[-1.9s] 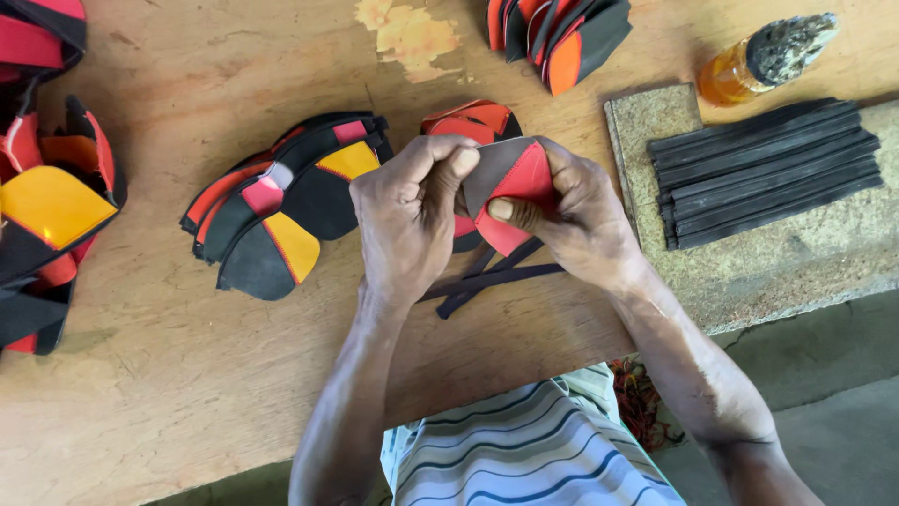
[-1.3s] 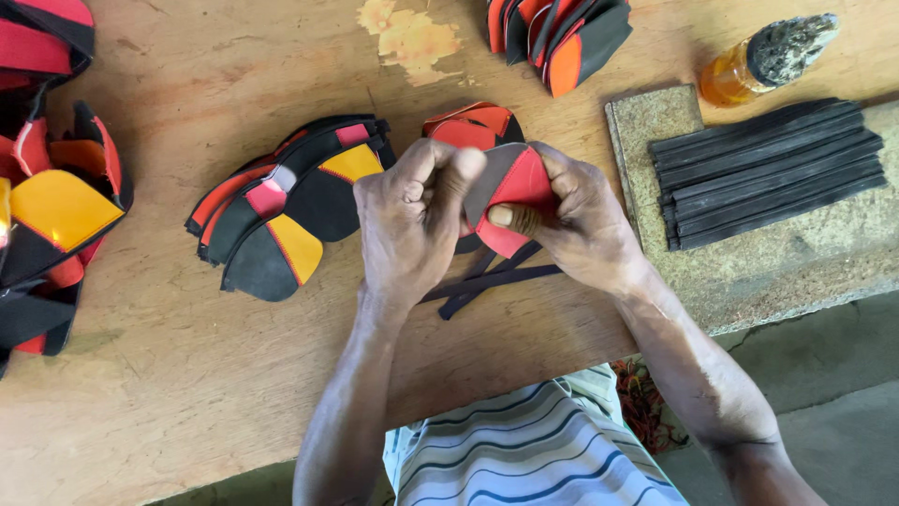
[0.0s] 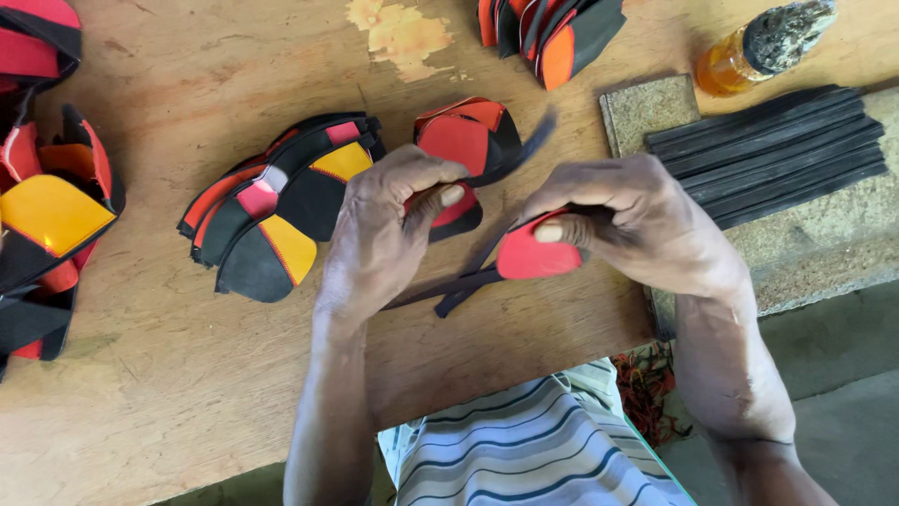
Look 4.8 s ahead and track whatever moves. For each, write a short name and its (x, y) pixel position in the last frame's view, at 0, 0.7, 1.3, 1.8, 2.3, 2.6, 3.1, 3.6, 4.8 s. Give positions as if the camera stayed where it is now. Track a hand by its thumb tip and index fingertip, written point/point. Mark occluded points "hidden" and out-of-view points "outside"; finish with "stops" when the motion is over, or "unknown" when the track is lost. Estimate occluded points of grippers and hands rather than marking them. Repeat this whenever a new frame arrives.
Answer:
red and grey-brown panel: (541, 249) (528, 246) (536, 248) (525, 242) (508, 230) (514, 234) (533, 257) (533, 258) (519, 246)
red and black panel: (449, 211) (462, 239) (465, 249) (466, 246) (450, 217) (451, 225) (452, 239) (446, 240) (457, 247)
thin black strip: (485, 177) (491, 209) (493, 216) (487, 207) (476, 200) (481, 210) (486, 224) (488, 220) (481, 219)
left hand: (460, 189)/(461, 172) (481, 216)/(482, 199) (483, 226)/(483, 208) (481, 222)/(477, 202) (487, 215)/(463, 204) (480, 222)/(469, 209) (494, 242)/(476, 225) (489, 238)/(475, 220) (468, 234)/(472, 210)
right hand: (542, 237)/(531, 218) (509, 230)/(504, 220) (508, 235)/(507, 227) (495, 227)/(499, 211) (488, 218)/(491, 197) (558, 198)/(507, 165) (502, 220)/(502, 207) (503, 219)/(496, 207) (502, 238)/(495, 206)

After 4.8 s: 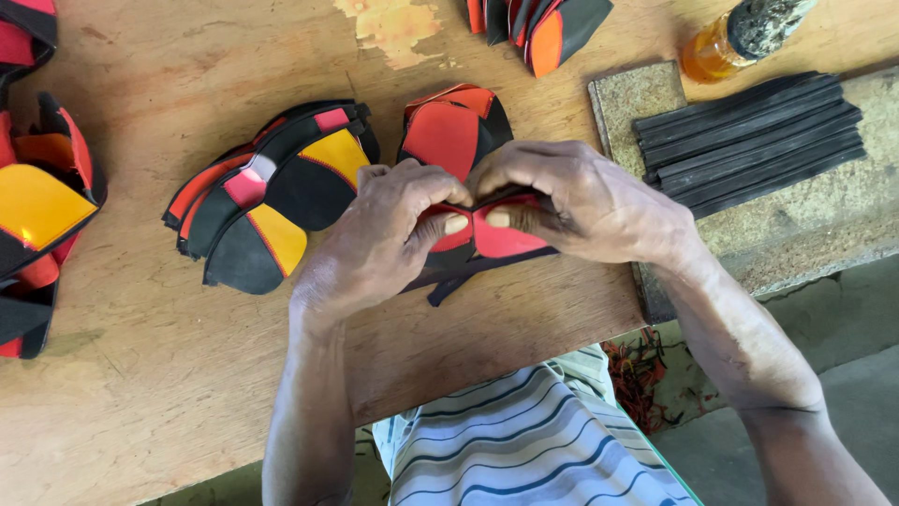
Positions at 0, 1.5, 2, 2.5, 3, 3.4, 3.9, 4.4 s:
red and grey-brown panel: (511, 233) (487, 164) (467, 164) (458, 167) (456, 178) (449, 164) (438, 142) (434, 118)
red and black panel: (449, 236) (461, 90) (455, 83) (456, 81) (441, 86) (421, 85) (399, 70) (376, 56)
thin black strip: (472, 207) (504, 102) (492, 104) (491, 122) (476, 119) (468, 111) (458, 84) (440, 50)
left hand: (460, 223)/(463, 198) (484, 181)/(474, 126) (476, 182)/(464, 126) (484, 176)/(476, 126) (457, 152)/(450, 111) (456, 140)/(444, 96) (461, 144)/(438, 81) (457, 144)/(412, 49)
right hand: (494, 225)/(486, 193) (522, 175)/(509, 123) (513, 171)/(505, 126) (504, 172)/(495, 136) (499, 149)/(498, 135) (495, 158)/(494, 141) (495, 156)/(499, 130) (500, 156)/(498, 127)

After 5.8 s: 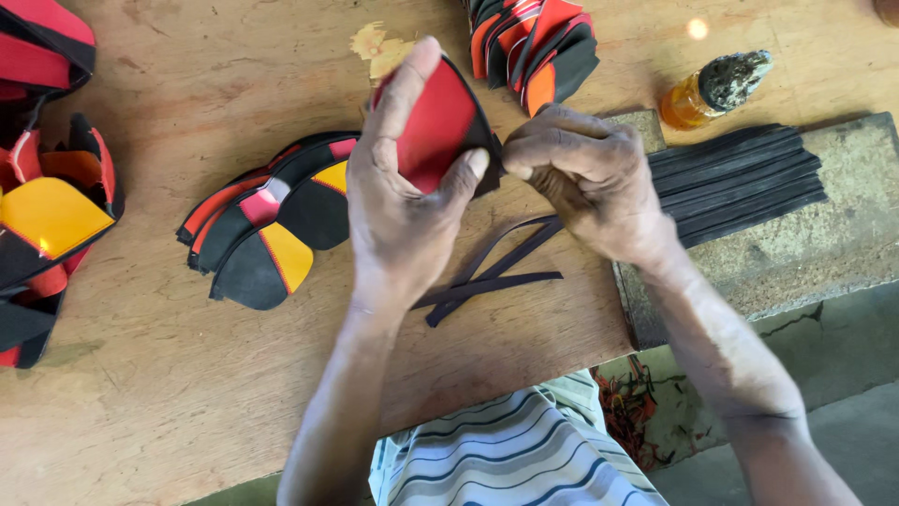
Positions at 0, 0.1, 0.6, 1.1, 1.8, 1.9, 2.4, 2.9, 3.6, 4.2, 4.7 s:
red and grey-brown panel: (442, 126) (439, 123) (468, 119) (464, 143) (440, 159) (437, 158) (482, 179) (517, 210) (499, 221) (401, 241) (346, 215)
red and black panel: (371, 63) (369, 61) (375, 80) (369, 92) (404, 107) (409, 112) (430, 102) (444, 208) hidden hidden (272, 272)
thin black strip: (452, 65) (434, 52) (443, 58) (438, 89) (435, 114) (431, 114) (472, 127) (487, 188) (491, 191) (371, 231) (296, 212)
left hand: (479, 157)/(425, 59) (469, 147)/(412, 52) (482, 140)/(460, 76) (445, 168)/(459, 107) (438, 213)/(464, 178) (440, 218)/(463, 180) (495, 225)/(523, 203) (481, 205)/(473, 177) (468, 216)/(477, 194) (365, 260)/(364, 235) (324, 243)/(284, 210)
right hand: (513, 172)/(512, 165) (501, 171)/(503, 163) (502, 156)/(502, 158) (504, 148)/(489, 126) (466, 152)/(478, 139) (466, 154)/(480, 140) (479, 146)/(494, 136) (500, 200)/(499, 170) (491, 207)/(497, 182) (438, 223)/(430, 192) (375, 218)/(353, 170)

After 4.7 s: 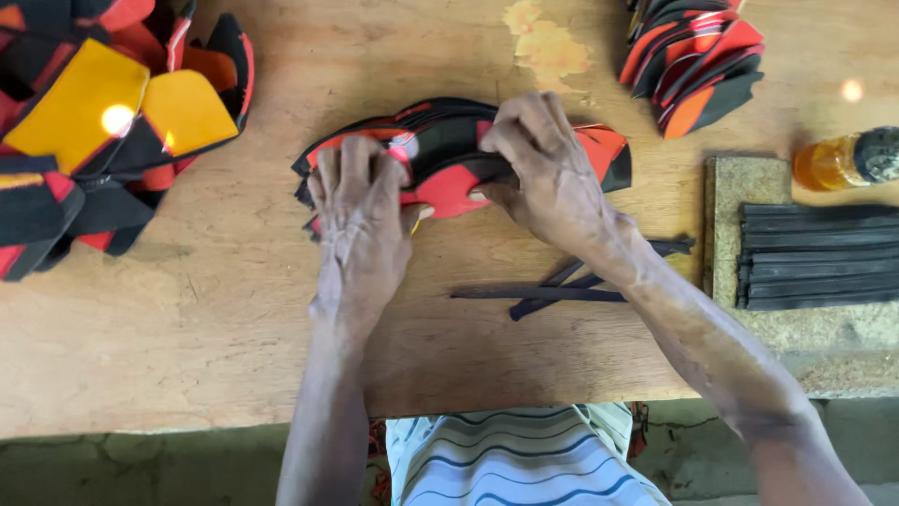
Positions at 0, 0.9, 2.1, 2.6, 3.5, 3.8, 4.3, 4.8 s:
red and grey-brown panel: (461, 187) (471, 169) stops
thin black strip: (428, 170) (453, 164) stops
thin black strip: (537, 294) (498, 297) (702, 215) (686, 253) (624, 223) (626, 223) (619, 223) (612, 219)
orange and black stitched panel: (596, 155) (596, 155) (597, 185) (595, 198) (626, 242) (620, 241) stops
left hand: (426, 208)/(405, 164) (457, 224)/(431, 110) (554, 216)/(598, 175) (569, 194)/(595, 165) (629, 205)/(634, 173) (626, 201)/(630, 180) (624, 205)/(629, 188) (626, 196)/(632, 178)
right hand: (480, 197)/(483, 144) (489, 291)/(496, 258) (755, 210)/(749, 206) (743, 211)/(733, 205) (654, 207)/(648, 209) (650, 211)/(643, 211) (645, 213)/(639, 195) (648, 204)/(638, 200)

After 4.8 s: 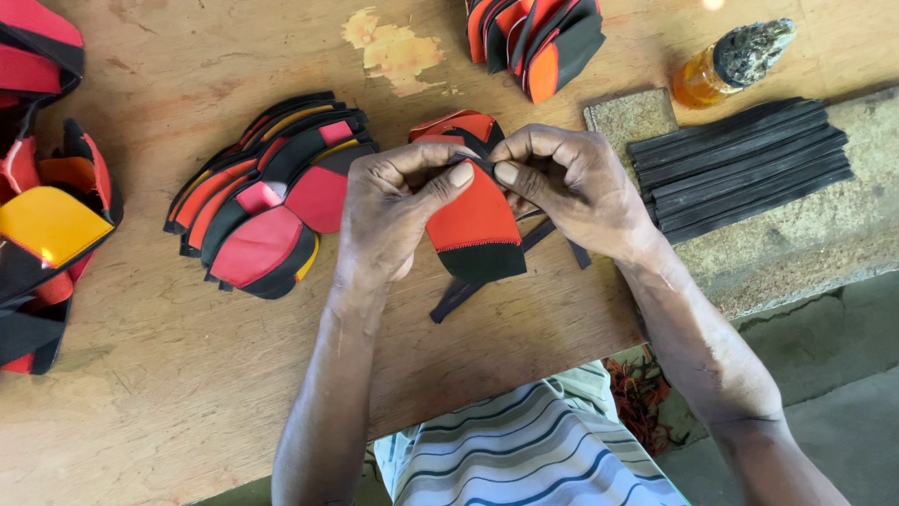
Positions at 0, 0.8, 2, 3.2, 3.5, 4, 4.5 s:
thin black strip: (513, 186) (499, 173) (508, 149) (503, 145) (496, 138) stops
orange and black stitched panel: (475, 221) (467, 201) (471, 186) (447, 147) (439, 137) (440, 141) (432, 137)
left hand: (470, 170)/(473, 151) (454, 148)/(446, 143) (474, 174)/(466, 137) (472, 152)/(433, 95) (476, 154)/(425, 89) (481, 164)/(428, 90) (474, 155)/(419, 93)
right hand: (498, 170)/(494, 168) (497, 181)/(492, 164) (514, 160)/(513, 146) (516, 163)/(515, 150) (514, 169)/(513, 153) (522, 166)/(511, 151) (513, 177)/(509, 166)

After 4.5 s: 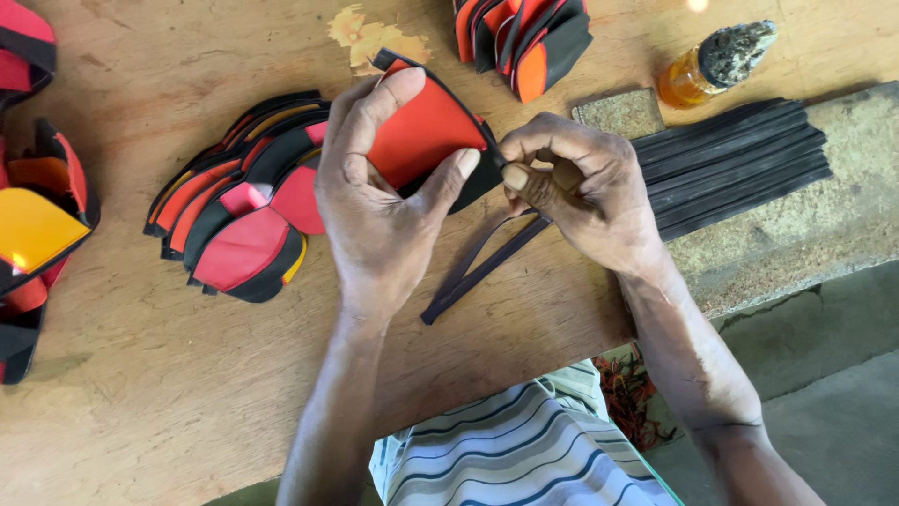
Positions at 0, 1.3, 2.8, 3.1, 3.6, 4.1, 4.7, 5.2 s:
thin black strip: (489, 135) (460, 123) hidden (447, 160) (458, 226) (449, 246) (436, 223) (463, 196)
orange and black stitched panel: (428, 135) (405, 127) (434, 172) (451, 200) (451, 253) (421, 257) (407, 258) (430, 237)
orange-red and black panel: hidden hidden hidden (428, 145) (428, 145) (420, 174) (522, 97) (512, 250)
left hand: (472, 153)/(416, 90) (461, 149)/(381, 78) (456, 180)/(416, 122) (433, 167)/(421, 142) (425, 238)/(437, 214) (431, 251)/(427, 235) (422, 231)/(420, 216) (454, 204)/(450, 189)
right hand: (510, 175)/(506, 164) (490, 173)/(488, 155) (449, 162)/(449, 146) (461, 174)/(471, 161) (465, 240)/(472, 223) (448, 206)/(447, 158) (523, 115)/(539, 78) (503, 237)/(492, 217)

